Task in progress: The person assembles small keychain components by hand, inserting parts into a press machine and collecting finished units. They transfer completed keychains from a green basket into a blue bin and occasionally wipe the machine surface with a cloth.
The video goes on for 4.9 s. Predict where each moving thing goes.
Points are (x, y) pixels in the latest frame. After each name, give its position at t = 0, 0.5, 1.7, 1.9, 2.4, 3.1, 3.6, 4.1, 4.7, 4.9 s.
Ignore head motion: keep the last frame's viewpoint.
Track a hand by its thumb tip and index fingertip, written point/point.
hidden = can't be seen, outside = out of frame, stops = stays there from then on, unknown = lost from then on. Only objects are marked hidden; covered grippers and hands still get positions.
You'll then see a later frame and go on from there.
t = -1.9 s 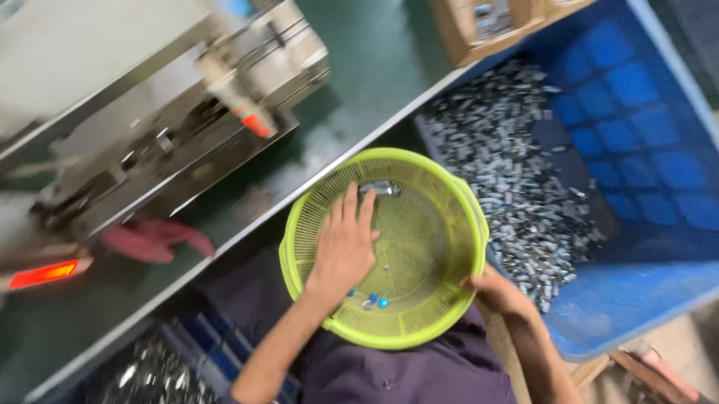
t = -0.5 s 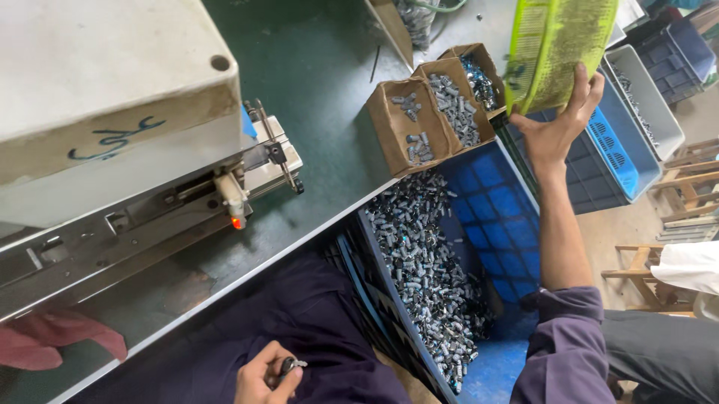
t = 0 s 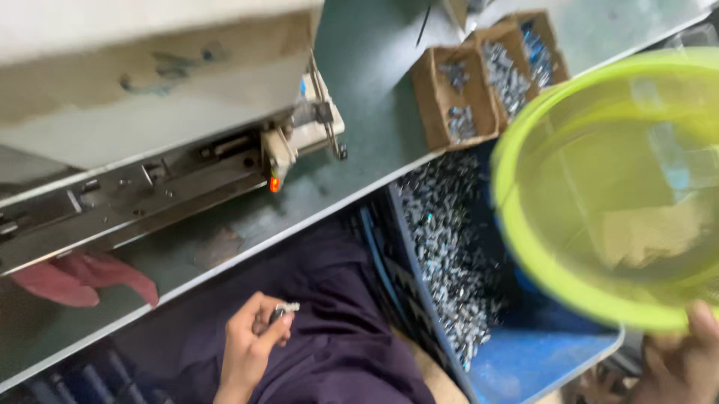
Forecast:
green plastic basket: (629, 191) (418, 297) (324, 287) (310, 277) (382, 254) (495, 199) stops
lock cylinder with key: (281, 312) (221, 317) (245, 328) (246, 312) hidden hidden hidden hidden hidden hidden
left hand: (287, 315)/(286, 315) (238, 317)/(241, 302) (240, 334)/(256, 313) (238, 327)/(247, 299) (303, 307)/(324, 288) (411, 276)/(453, 242) (418, 262)/(457, 235) (433, 244)/(454, 233) (426, 245)/(444, 235) (431, 241)/(447, 231)
right hand: (687, 307)/(711, 298) (410, 346)/(427, 271) (317, 301)/(316, 258) (316, 286)/(311, 251) (408, 291)/(416, 280) (410, 273)/(462, 240) (421, 267)/(465, 236) (412, 268)/(455, 242) (411, 270)/(445, 246) (412, 269)/(444, 243)

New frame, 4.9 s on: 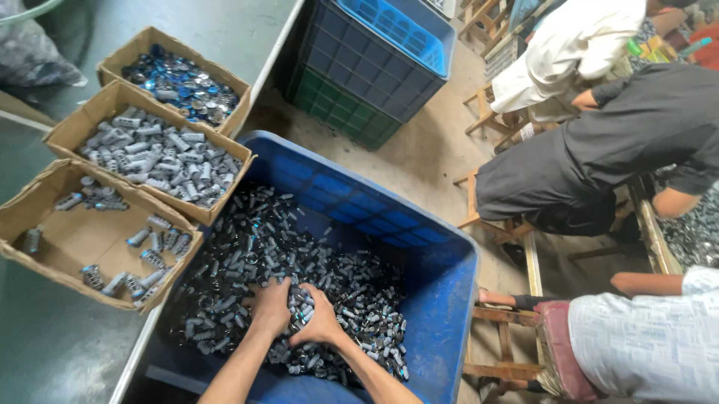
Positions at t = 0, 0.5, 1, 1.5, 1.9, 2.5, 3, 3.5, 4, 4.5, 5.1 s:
handful of keyed lock cylinders: (299, 306) (298, 307) (300, 308) (344, 300) (317, 327) outside hidden hidden hidden hidden hidden
left hand: (282, 304)/(290, 278) (278, 325)/(289, 282) (283, 326)/(293, 283) (332, 312)/(337, 278) (313, 347)/(302, 302) outside outside outside outside outside outside
right hand: (291, 340)/(301, 284) (292, 341)/(296, 289) (293, 344)/(299, 289) (333, 349)/(347, 279) (325, 388)/(330, 288) outside outside outside (378, 382)/(381, 388) (410, 347)/(382, 368) (394, 340)/(369, 339)

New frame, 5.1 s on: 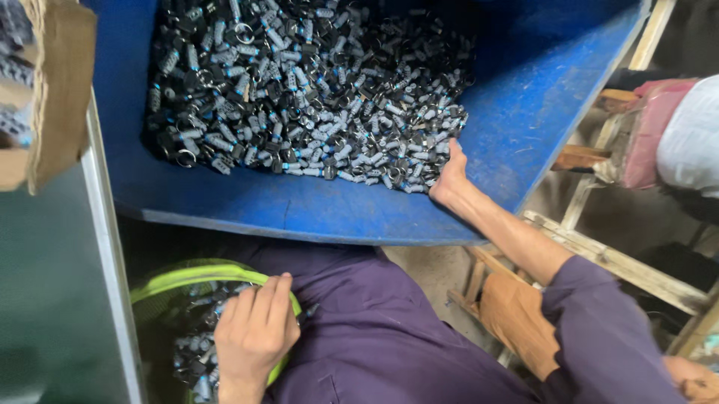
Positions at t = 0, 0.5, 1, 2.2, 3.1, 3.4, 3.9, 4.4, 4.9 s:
handful of keyed lock cylinders: hidden hidden (426, 145) (437, 109) (217, 319) hidden hidden hidden hidden
handful of keyed lock cylinders: hidden hidden hidden hidden hidden hidden hidden (441, 107) (418, 106)
left hand: (277, 298)/(282, 275) (372, 262)/(383, 236) (414, 162)/(421, 103) (440, 107)/(451, 72) (250, 320)/(172, 321) (259, 342)/(194, 324) (317, 266)/(305, 230) (428, 133)/(420, 84) (397, 115)/(390, 45)
right hand: (454, 134)/(421, 132) (454, 124)/(427, 123) (445, 112)/(412, 109) (442, 96)/(413, 81) (249, 344)/(191, 306) (319, 233)/(311, 216) (386, 129)/(406, 45) (402, 107)/(424, 5) (412, 116)/(430, 31)

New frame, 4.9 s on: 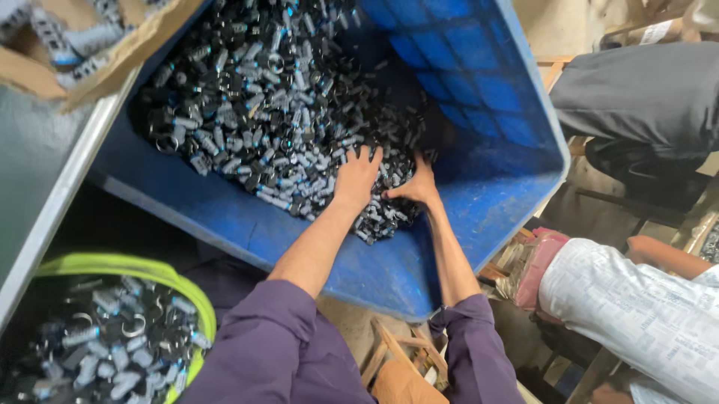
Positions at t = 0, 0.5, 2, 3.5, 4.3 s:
green plastic basket: (112, 334) (112, 334) (112, 334) (75, 373) outside
handful of keyed lock cylinders: (389, 185) (385, 187) (348, 218) hidden hidden
left hand: (372, 186)/(388, 131) (367, 180)/(390, 141) (351, 258)/(363, 271) outside outside
right hand: (379, 191)/(413, 133) (372, 205)/(400, 147) (349, 282)/(392, 231) (105, 286)/(65, 258) outside

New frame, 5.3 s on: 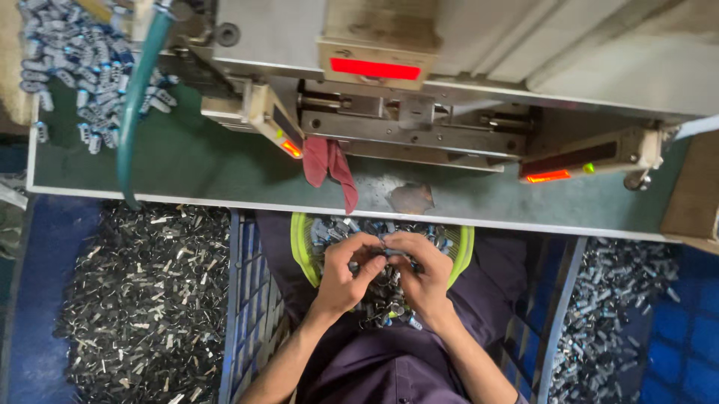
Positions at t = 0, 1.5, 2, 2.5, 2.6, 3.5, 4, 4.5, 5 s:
red patterned cloth: (328, 166) (328, 166) (328, 166) (328, 166) (328, 166) (329, 164) (336, 172) (338, 237) (270, 253)
grey lock cylinder with blue cap: (388, 252) (387, 256) (418, 249) (406, 118) hidden hidden hidden hidden hidden
left hand: (382, 259)/(379, 251) (384, 263)/(379, 253) (325, 316)/(326, 296) (328, 258)/(334, 256) (318, 256)/(322, 255) (313, 174)/(303, 167) (223, 194)/(220, 192) (120, 244)/(114, 231) (151, 264)/(137, 259)
right hand: (395, 258)/(394, 244) (406, 263)/(408, 252) (416, 251)/(428, 243) (429, 120)/(425, 115) (430, 114)/(429, 114) (347, 199)/(363, 178) (481, 195)/(488, 203) (546, 228)/(554, 240) (416, 257)/(419, 252)

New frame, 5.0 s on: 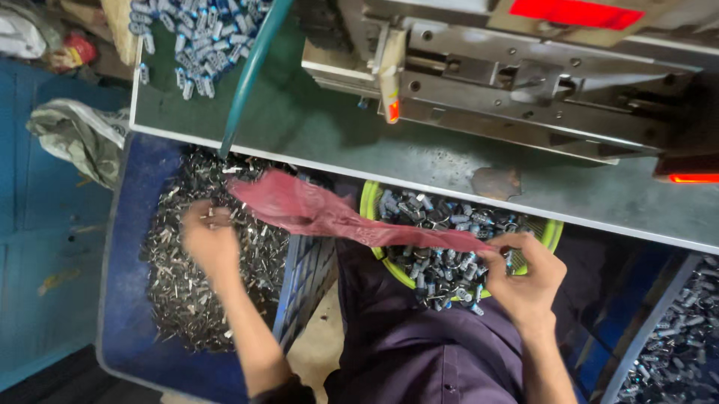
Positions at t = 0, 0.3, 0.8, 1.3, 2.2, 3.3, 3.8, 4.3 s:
red patterned cloth: (337, 218) (365, 225) (388, 173) (389, 153) (447, 232) (399, 146) (417, 129) (406, 127)
left hand: (223, 211)/(212, 205) (297, 211)/(288, 199) (243, 155)/(234, 150) (301, 151)/(299, 119) (408, 234)/(409, 188) (378, 124)/(369, 118) (441, 151)/(426, 131) (393, 179)/(393, 175)
right hand: (490, 245)/(495, 241) (505, 236)/(508, 233) (562, 220)/(588, 228) (556, 221)/(560, 217) (434, 253)/(443, 223) (468, 247)/(488, 236) (444, 236)/(441, 221) (427, 236)/(429, 206)

